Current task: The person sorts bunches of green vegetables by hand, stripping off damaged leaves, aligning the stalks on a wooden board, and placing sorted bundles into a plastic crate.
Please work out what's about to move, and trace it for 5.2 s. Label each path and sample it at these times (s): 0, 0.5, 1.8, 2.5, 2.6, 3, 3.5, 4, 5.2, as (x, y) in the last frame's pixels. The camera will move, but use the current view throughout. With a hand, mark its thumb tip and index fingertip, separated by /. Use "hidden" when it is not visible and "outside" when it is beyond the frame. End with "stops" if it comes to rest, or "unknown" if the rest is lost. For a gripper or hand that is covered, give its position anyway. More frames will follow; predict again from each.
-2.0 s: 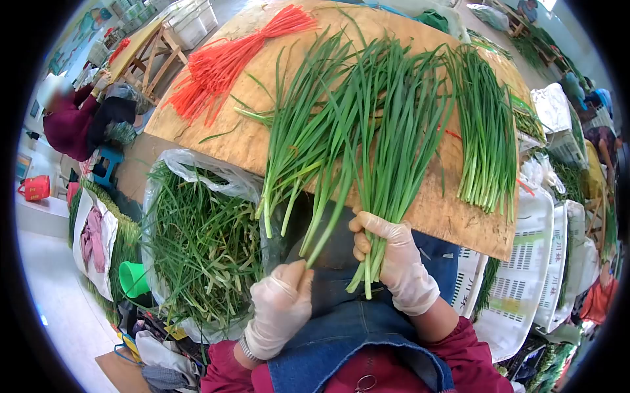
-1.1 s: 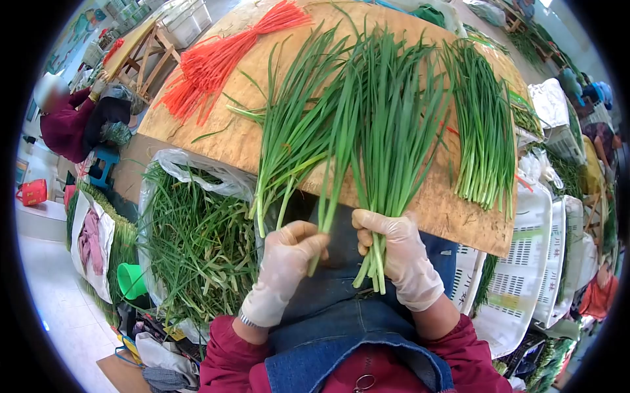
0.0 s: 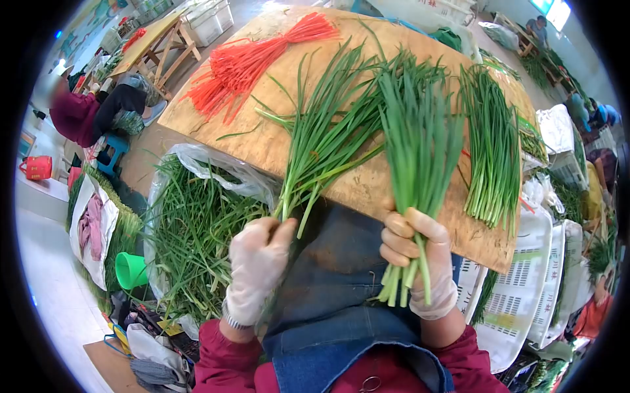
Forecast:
bunch of green chives: (418, 172) (405, 168) (483, 153) (416, 155) (416, 155) (415, 159) (425, 160) (534, 154) (546, 114)
left hand: (284, 224)/(277, 225) (350, 257)/(343, 253) (287, 177)/(284, 177) (397, 273)/(387, 234) (390, 272)/(382, 231) (423, 265)/(399, 208) (364, 215)/(353, 189) (536, 106)/(540, 120) (526, 77)/(519, 80)
right hand: (415, 211)/(395, 204) (378, 214)/(371, 217) (503, 197)/(467, 177) (394, 187)/(385, 191) (394, 188)/(382, 194) (398, 196)/(385, 196) (398, 212)/(387, 216) (514, 241)/(501, 220) (542, 145)/(529, 138)

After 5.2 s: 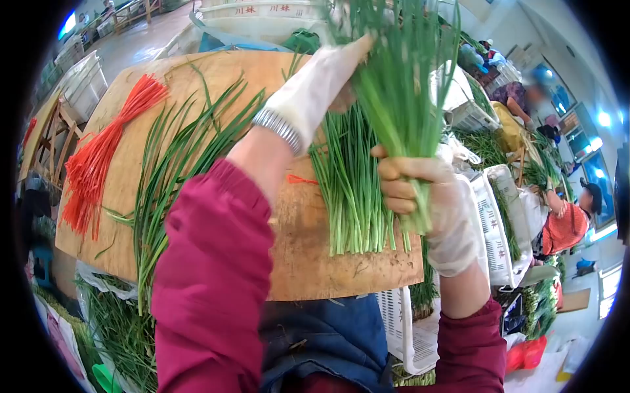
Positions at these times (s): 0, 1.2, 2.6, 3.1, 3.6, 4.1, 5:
bunch of green chives: (406, 103) (353, 169) hidden hidden hidden hidden hidden
small bunch of green chives: hidden hidden (173, 277) (162, 270) (167, 272) (165, 274) (178, 276)
left hand: (365, 64)/(361, 69) (335, 191)/(308, 195) (181, 345)/(193, 347) (182, 321)/(184, 318) (182, 324)/(190, 323) (181, 337)/(188, 341) (142, 310)/(136, 308)
right hand: (401, 158)/(379, 154) (377, 185)/(392, 168) (177, 299)/(173, 295) (172, 304)/(171, 298) (177, 305)/(176, 296) (172, 316)/(174, 310) (160, 301)/(163, 300)

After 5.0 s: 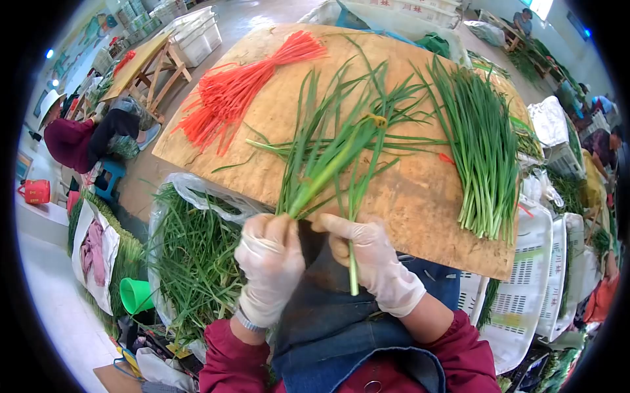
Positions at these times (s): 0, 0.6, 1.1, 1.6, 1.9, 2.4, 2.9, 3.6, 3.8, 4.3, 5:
small bunch of green chives: (358, 196) (366, 189) (381, 193) (392, 199) (390, 196) (394, 203) (398, 194) (405, 170) (388, 178) (350, 181) (358, 184)
left hand: (289, 223)/(288, 218) (182, 287)/(181, 290) (359, 243)/(361, 240) (177, 160)/(171, 148) (373, 243)/(371, 224) (223, 176)/(220, 180) (274, 207)/(266, 187) (245, 192)/(238, 187) (278, 223)/(277, 206) (308, 244)/(308, 234) (311, 262)/(321, 270)
right hand: (325, 217)/(323, 219) (351, 234)/(349, 232) (368, 240)/(364, 241) (379, 246)/(381, 242) (365, 251)/(370, 235) (377, 251)/(379, 240) (399, 229)/(393, 234) (400, 195)/(382, 199) (382, 208)/(366, 209) (324, 219)/(320, 228) (328, 229)/(324, 220)

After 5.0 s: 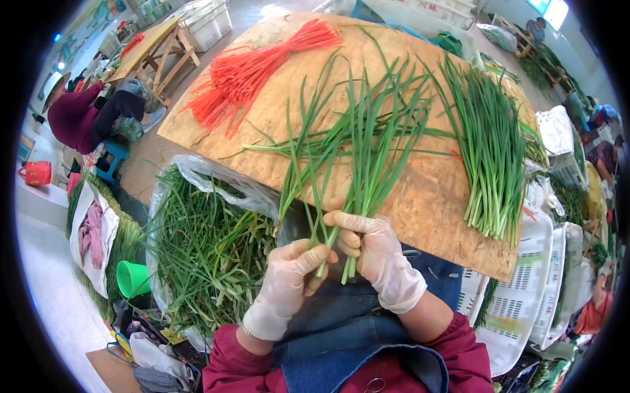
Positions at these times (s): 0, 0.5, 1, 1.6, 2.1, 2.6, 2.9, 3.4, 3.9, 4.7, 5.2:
small bunch of green chives: (372, 172) (388, 177) (360, 169) (372, 173) (382, 171) (376, 180) (391, 181) (402, 187) (411, 122) (456, 106) (366, 166)
left hand: (320, 249)/(330, 258) (228, 259)/(227, 255) (312, 239)/(314, 242) (206, 272)/(224, 280) (267, 182)/(266, 172) (332, 258)/(336, 268) (225, 276)/(240, 278) (344, 252)/(346, 245) (321, 23)/(347, 33) (329, 146)/(332, 142) (326, 219)/(328, 228)
right hand: (339, 216)/(336, 207) (368, 209)/(356, 207) (324, 207)/(322, 211) (352, 211)/(342, 203) (365, 209)/(356, 202) (341, 228)/(347, 237) (360, 223)/(363, 224) (380, 244)/(369, 246) (403, 221)/(393, 222) (446, 127)/(441, 135) (359, 212)/(342, 218)

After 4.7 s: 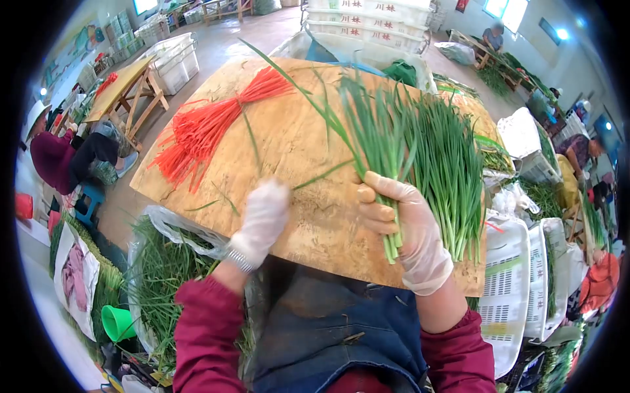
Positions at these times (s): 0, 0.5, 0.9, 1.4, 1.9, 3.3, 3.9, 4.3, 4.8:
small bunch of green chives: (382, 152) (305, 218) (301, 232) (296, 234) (332, 253) (454, 187) hidden hidden hidden
left hand: (279, 197)/(282, 193) (273, 269)/(279, 274) (283, 314)/(240, 281) (291, 318)/(253, 281) (316, 247)/(345, 238) (443, 193)/(429, 200) (432, 189)/(428, 182) (421, 188)/(416, 187) (456, 324)/(458, 322)
right hand: (374, 174)/(369, 183) (303, 260)/(289, 265) (290, 268)/(278, 276) (271, 274)/(265, 284) (336, 329)/(322, 330) (482, 214)/(480, 231) (464, 191)/(467, 174) (476, 194)/(480, 180) (520, 300)/(517, 297)

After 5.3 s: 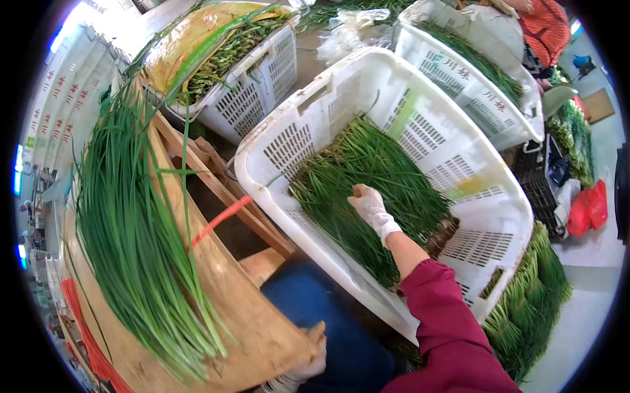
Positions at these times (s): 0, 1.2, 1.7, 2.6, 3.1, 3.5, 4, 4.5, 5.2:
bunch of untrimmed chives: hidden (343, 214) (343, 214) (339, 214) (338, 214) (334, 217) (409, 242) hidden outside
left hand: (316, 338)/(319, 327) (302, 298)/(302, 288) (297, 297)/(297, 287) (293, 298)/(294, 289) (291, 298)/(291, 289) (291, 304)/(291, 295) (320, 347)/(321, 340) unknown
right hand: (350, 198)/(354, 189) (297, 188)/(307, 174) (292, 184)/(304, 168) (295, 185)/(297, 185) (296, 184)/(300, 183) (300, 181)/(308, 174) (420, 193)/(423, 184) unknown

